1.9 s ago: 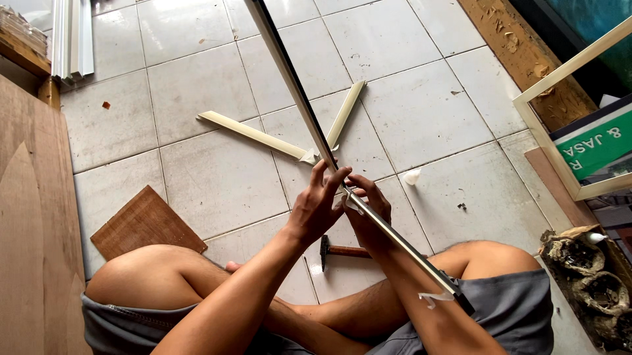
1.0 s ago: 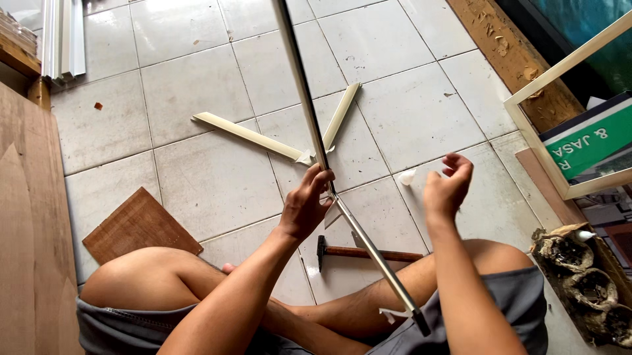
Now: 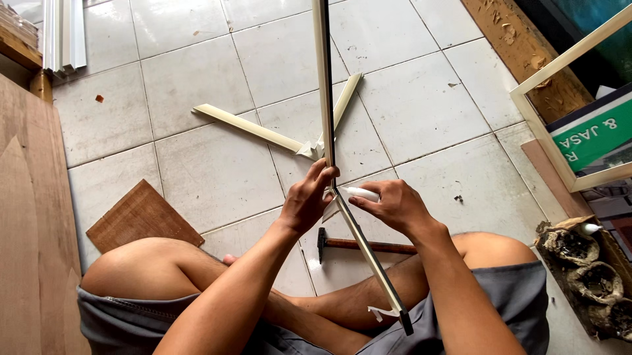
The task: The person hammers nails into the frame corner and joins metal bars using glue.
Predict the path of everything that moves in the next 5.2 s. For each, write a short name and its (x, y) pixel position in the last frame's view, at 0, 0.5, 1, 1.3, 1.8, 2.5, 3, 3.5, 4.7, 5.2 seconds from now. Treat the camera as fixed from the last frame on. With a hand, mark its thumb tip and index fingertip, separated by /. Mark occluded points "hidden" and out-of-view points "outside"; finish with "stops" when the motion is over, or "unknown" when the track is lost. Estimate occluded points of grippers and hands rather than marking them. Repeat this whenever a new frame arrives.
black and cream L-shaped frame piece: (330, 160) (331, 160) (331, 161) (331, 162) (332, 163) (331, 161) (331, 166) (341, 164) (343, 164) (348, 159)
small white glue bottle: (363, 194) (360, 194) (359, 193) (359, 194) (382, 179) (393, 175) stops
left hand: (330, 195)/(337, 174) (330, 196)/(338, 175) (330, 197)/(337, 176) (330, 197)/(338, 176) (329, 198)/(337, 176) (331, 198)/(339, 174) (323, 202)/(340, 176) (323, 202)/(348, 178) (324, 199)/(348, 181) (336, 217)/(352, 166)
right hand: (353, 196)/(356, 194) (348, 196)/(352, 196) (345, 194)/(358, 205) (346, 195)/(360, 206) (367, 180)/(374, 183) (393, 186)/(399, 161) (344, 184)/(343, 179) (336, 177)/(340, 193) (333, 178)/(342, 193) (338, 177)/(339, 184)

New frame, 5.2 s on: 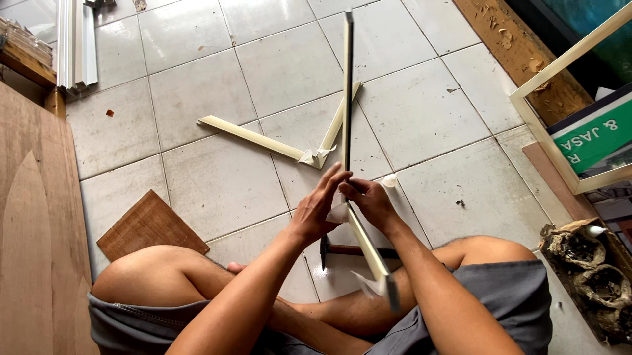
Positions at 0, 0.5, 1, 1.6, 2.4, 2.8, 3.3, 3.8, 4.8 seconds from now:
black and cream L-shaped frame piece: (347, 168) (352, 186) (335, 179) (335, 183) (335, 183) (334, 183) (334, 183) (333, 183) (338, 182)
small white glue bottle: (389, 181) (389, 181) (386, 178) (353, 197) (352, 195) (352, 196) (353, 198) (354, 199) (407, 185)
left hand: (336, 224)/(350, 174) (336, 183)/(331, 180) (319, 181)/(315, 181) stops
right hand: (338, 185)/(339, 192) (362, 167)/(362, 192) (376, 182)/(381, 177) (345, 200)/(347, 198) (344, 197)/(348, 198) (343, 198)/(346, 197) (344, 201)/(351, 206) (345, 202)/(355, 211) (361, 192)/(373, 184)

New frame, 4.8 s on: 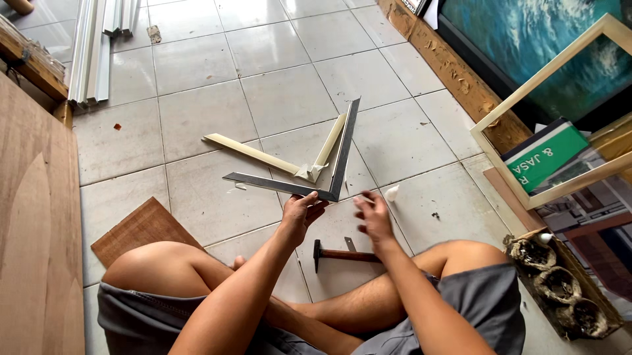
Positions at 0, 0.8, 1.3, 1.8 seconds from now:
black and cream L-shaped frame piece: (332, 192) (339, 210) (321, 191) (292, 181)
left hand: (316, 193)/(312, 193) (324, 207)/(319, 203) (304, 193)/(299, 191) (277, 175)/(275, 179)
right hand: (354, 197)/(363, 192) (384, 189)/(406, 198) (339, 219)/(335, 210) (239, 249)/(231, 233)

